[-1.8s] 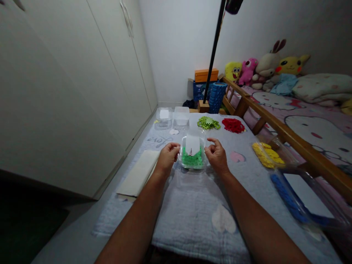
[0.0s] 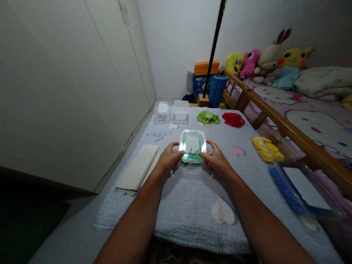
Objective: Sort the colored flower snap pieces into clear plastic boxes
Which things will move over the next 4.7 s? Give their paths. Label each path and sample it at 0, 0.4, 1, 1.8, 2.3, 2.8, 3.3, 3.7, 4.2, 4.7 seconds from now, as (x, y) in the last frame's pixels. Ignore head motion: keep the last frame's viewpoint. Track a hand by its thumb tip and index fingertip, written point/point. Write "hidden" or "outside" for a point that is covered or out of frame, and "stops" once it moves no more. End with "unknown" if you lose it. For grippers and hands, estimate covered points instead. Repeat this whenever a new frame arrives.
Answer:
clear plastic box of green snap pieces: (193, 150) (192, 149) (193, 149) (188, 143) (185, 138) (184, 133) (188, 129) stops
clear lid with white label: (193, 144) (192, 144) (193, 144) (188, 138) (185, 134) (184, 129) (188, 126) stops
left hand: (185, 153)/(181, 145) (185, 155)/(181, 146) (186, 154)/(181, 146) (180, 143)/(174, 142) (180, 144)/(175, 147) (178, 140)/(175, 139) (181, 133)/(176, 134) stops
right hand: (198, 153)/(204, 142) (198, 154)/(204, 142) (198, 154)/(205, 142) (199, 153)/(204, 140) (197, 157)/(199, 143) (199, 155)/(200, 145) (198, 155)/(200, 146) (221, 127)/(226, 121) (226, 121)/(237, 113) (226, 122)/(233, 115)

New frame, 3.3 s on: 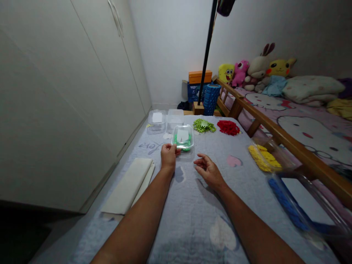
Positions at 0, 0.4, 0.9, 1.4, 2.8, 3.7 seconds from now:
pile of red snap pieces: (228, 128) (228, 128) (226, 124) (224, 125) (210, 157) (209, 155)
right hand: (195, 167)/(196, 157) (217, 136)/(221, 130) (221, 129)/(232, 120) (222, 130)/(228, 122) (205, 155)/(204, 149) (218, 129)/(224, 122)

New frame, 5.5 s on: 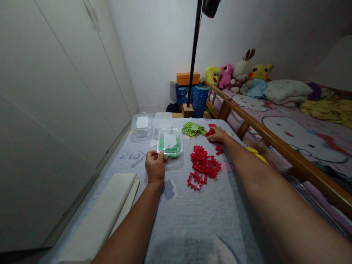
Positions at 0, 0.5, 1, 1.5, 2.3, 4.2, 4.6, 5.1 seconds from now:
clear plastic box of green snap pieces: (169, 145) (170, 145) (170, 144) (170, 145) (170, 144) (170, 147) (186, 143) (217, 141)
clear lid with white label: (170, 140) (170, 140) (170, 139) (170, 140) (170, 140) (170, 141) (187, 138) (217, 137)
pile of red snap pieces: (205, 165) (205, 164) (202, 165) (202, 165) (202, 164) (196, 168) stops
left hand: (162, 150)/(157, 153) (162, 151)/(157, 153) (162, 150)/(156, 153) (162, 151)/(157, 153) (163, 151)/(158, 153) (161, 152)/(159, 156) (173, 157)/(170, 156) (173, 158)/(170, 154)
right hand: (208, 138)/(209, 129) (207, 147)/(209, 143) (208, 136)/(208, 137) (208, 133)/(209, 125) (211, 149)/(207, 149) (181, 148)/(185, 142) (199, 143)/(203, 138) (229, 142)/(230, 137)

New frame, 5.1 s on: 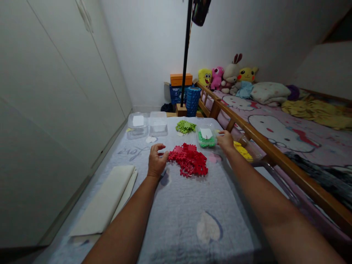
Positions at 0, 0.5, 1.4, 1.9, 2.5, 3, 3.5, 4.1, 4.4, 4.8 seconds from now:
clear plastic box of green snap pieces: (207, 136) (207, 137) (218, 129) (222, 130) (223, 131) (223, 131) (224, 131) stops
clear lid with white label: (207, 133) (207, 132) (219, 124) (223, 125) (225, 126) (224, 127) (226, 127) stops
left hand: (167, 152)/(164, 148) (167, 152)/(164, 148) (169, 151)/(165, 148) (169, 151)/(165, 148) (168, 151)/(164, 148) (168, 150)/(164, 148) (168, 150)/(163, 148) (166, 151)/(163, 149) (168, 153)/(166, 152) (162, 145)/(161, 141)
right hand: (217, 137)/(218, 133) (200, 144)/(200, 140) (217, 133)/(216, 131) (222, 133)/(223, 133) (224, 135)/(225, 135) (224, 135)/(226, 135) unknown

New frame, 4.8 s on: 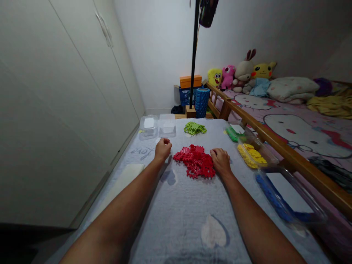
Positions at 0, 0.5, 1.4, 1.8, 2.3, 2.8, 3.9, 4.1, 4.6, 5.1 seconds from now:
clear plastic box: (167, 125) (167, 126) (166, 143) (163, 149) (164, 149) (164, 161) (167, 157) (167, 159) (166, 163) (165, 167)
clear plastic lid: hidden hidden hidden hidden hidden hidden (167, 152) (168, 152) (167, 152) (162, 146)
left hand: (170, 146)/(169, 142) (172, 129)/(167, 125) (167, 158)/(163, 152) (166, 166)/(162, 155) (177, 155)/(169, 152) (174, 172)/(167, 164) (173, 170)/(161, 157) (174, 171)/(162, 157) (167, 168)/(162, 156) (157, 163)/(148, 152)
right hand: (212, 151)/(210, 153) (211, 152)/(210, 154) (212, 152)/(210, 154) (209, 152)/(207, 153) (204, 154)/(203, 156) (199, 150)/(197, 149) (178, 146)/(174, 141) (178, 144)/(175, 139) (180, 146)/(176, 135) (185, 156)/(179, 149)

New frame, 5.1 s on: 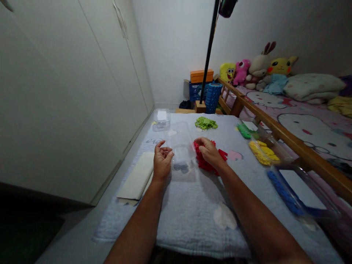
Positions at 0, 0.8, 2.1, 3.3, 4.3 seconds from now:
clear plastic box: (182, 156) (183, 152) stops
clear plastic lid: (178, 137) (157, 130) (168, 139) stops
red square snap piece: hidden hidden hidden (197, 149) (186, 159)
left hand: (173, 152)/(165, 142) (157, 149)/(151, 145) (177, 152)/(172, 145) (177, 151)/(174, 147) (174, 152)/(172, 147)
right hand: (199, 149)/(193, 141) (195, 157)/(191, 155) (203, 145)/(199, 140) (197, 144)/(195, 141) (202, 149)/(199, 147)

